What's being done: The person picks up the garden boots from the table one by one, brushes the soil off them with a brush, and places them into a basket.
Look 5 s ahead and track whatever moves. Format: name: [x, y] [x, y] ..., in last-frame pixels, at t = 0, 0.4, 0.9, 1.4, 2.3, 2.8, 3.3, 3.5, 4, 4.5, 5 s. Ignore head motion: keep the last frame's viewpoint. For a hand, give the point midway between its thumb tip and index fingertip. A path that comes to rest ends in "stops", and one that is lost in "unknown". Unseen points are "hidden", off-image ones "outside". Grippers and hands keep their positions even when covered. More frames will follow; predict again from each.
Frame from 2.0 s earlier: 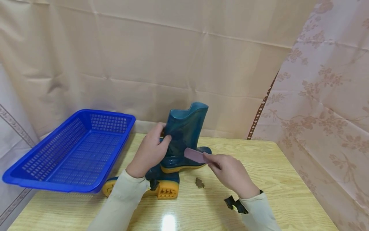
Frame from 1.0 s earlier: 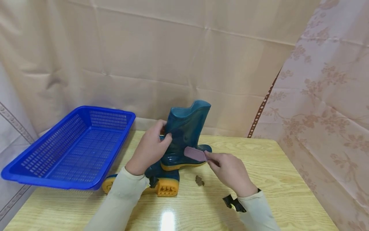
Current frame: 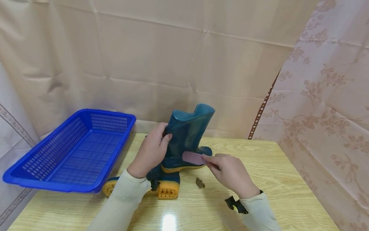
pink scrub brush: [200, 160] [201, 142] [201, 160] [194, 151] [198, 157] [202, 142] [199, 162] [193, 156] [204, 162] [224, 138] [229, 150]
left hand: [173, 131] [172, 130] [172, 130] [175, 131] [174, 133] [174, 133] [174, 133] [175, 133] [174, 135] [175, 134] [180, 128]
right hand: [204, 159] [208, 148] [206, 162] [201, 155] [204, 161] [207, 147] [202, 162] [198, 158] [207, 164] [230, 153] [236, 159]

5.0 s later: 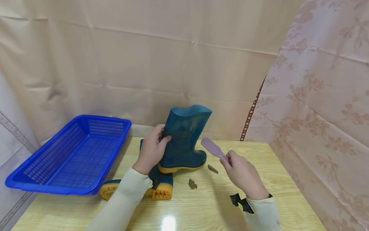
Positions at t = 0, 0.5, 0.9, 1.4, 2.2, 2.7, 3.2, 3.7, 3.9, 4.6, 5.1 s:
teal rubber boot with yellow sole: [181, 141] [180, 133] [164, 124] [115, 108] [69, 120] [71, 134] [75, 145] [69, 145] stops
pink scrub brush: [217, 151] [219, 156] [216, 157] [210, 156] [208, 159] [208, 159] [206, 156] [202, 149] [201, 151] [199, 154] [199, 155]
left hand: [172, 132] [164, 125] [145, 117] [95, 107] [49, 125] [43, 132] [62, 123] [160, 138] [162, 139] [151, 148] [147, 150]
right hand: [224, 160] [223, 162] [220, 163] [215, 162] [212, 165] [212, 166] [211, 162] [208, 158] [208, 158] [206, 162] [207, 163]

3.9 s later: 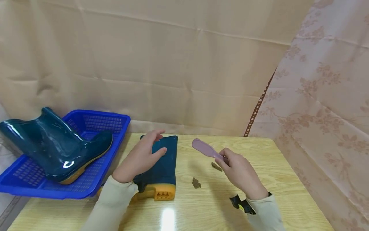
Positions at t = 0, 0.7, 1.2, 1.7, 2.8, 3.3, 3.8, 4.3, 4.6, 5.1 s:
teal rubber boot with yellow sole: [157, 172] [157, 172] [157, 172] [155, 171] [157, 163] [157, 154] [168, 149] [169, 151] [177, 150] [176, 150]
pink scrub brush: [209, 151] [208, 155] [208, 157] [208, 157] [208, 158] [209, 157] [203, 151] [200, 144] stops
brown patch of soil: [160, 154] [160, 154] [160, 154] [159, 154] [161, 146] [162, 135] [174, 136] [176, 139] [181, 142] [181, 143]
left hand: [166, 139] [153, 149] [149, 151] [145, 154] [149, 142] [146, 131] [155, 133] [159, 138] [166, 136] [163, 134]
right hand: [217, 159] [216, 163] [217, 165] [217, 165] [217, 166] [218, 166] [213, 159] [209, 152] stops

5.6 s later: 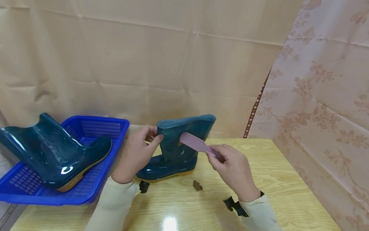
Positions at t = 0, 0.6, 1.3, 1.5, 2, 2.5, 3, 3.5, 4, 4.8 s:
pink scrub brush: [199, 146] [199, 144] [196, 144] [196, 145] [199, 141] [197, 141] [198, 145] [198, 146] [199, 155] [201, 143]
brown patch of soil: [180, 144] [181, 144] [180, 144] [180, 144] [182, 140] [181, 141] [180, 140] [180, 139] [182, 136] [181, 139]
left hand: [162, 135] [164, 134] [164, 137] [165, 138] [168, 139] [165, 135] [165, 135] [166, 138] [165, 138] [167, 140]

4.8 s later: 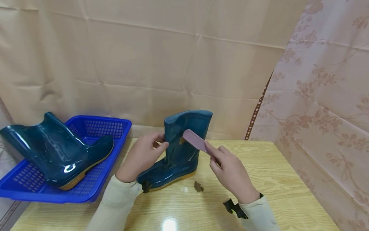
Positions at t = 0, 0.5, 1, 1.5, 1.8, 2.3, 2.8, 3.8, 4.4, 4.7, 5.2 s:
pink scrub brush: [202, 144] [201, 148] [196, 146] [195, 148] [198, 149] [194, 151] [198, 150] [200, 145] stops
right hand: [209, 150] [209, 153] [204, 154] [204, 155] [207, 155] [202, 157] [207, 155] [208, 151] stops

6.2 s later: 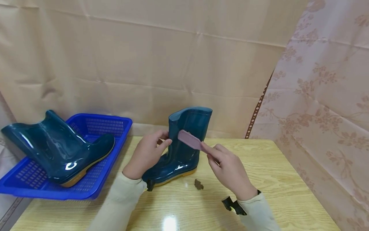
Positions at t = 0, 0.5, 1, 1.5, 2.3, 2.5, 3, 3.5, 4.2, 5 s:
pink scrub brush: [197, 144] [200, 147] [197, 144] [202, 146] [198, 144] [197, 152] [196, 145] [201, 150] [218, 136] [229, 135]
right hand: [205, 151] [208, 153] [206, 150] [209, 152] [205, 151] [204, 156] [204, 152] [208, 154] [220, 151] [229, 151]

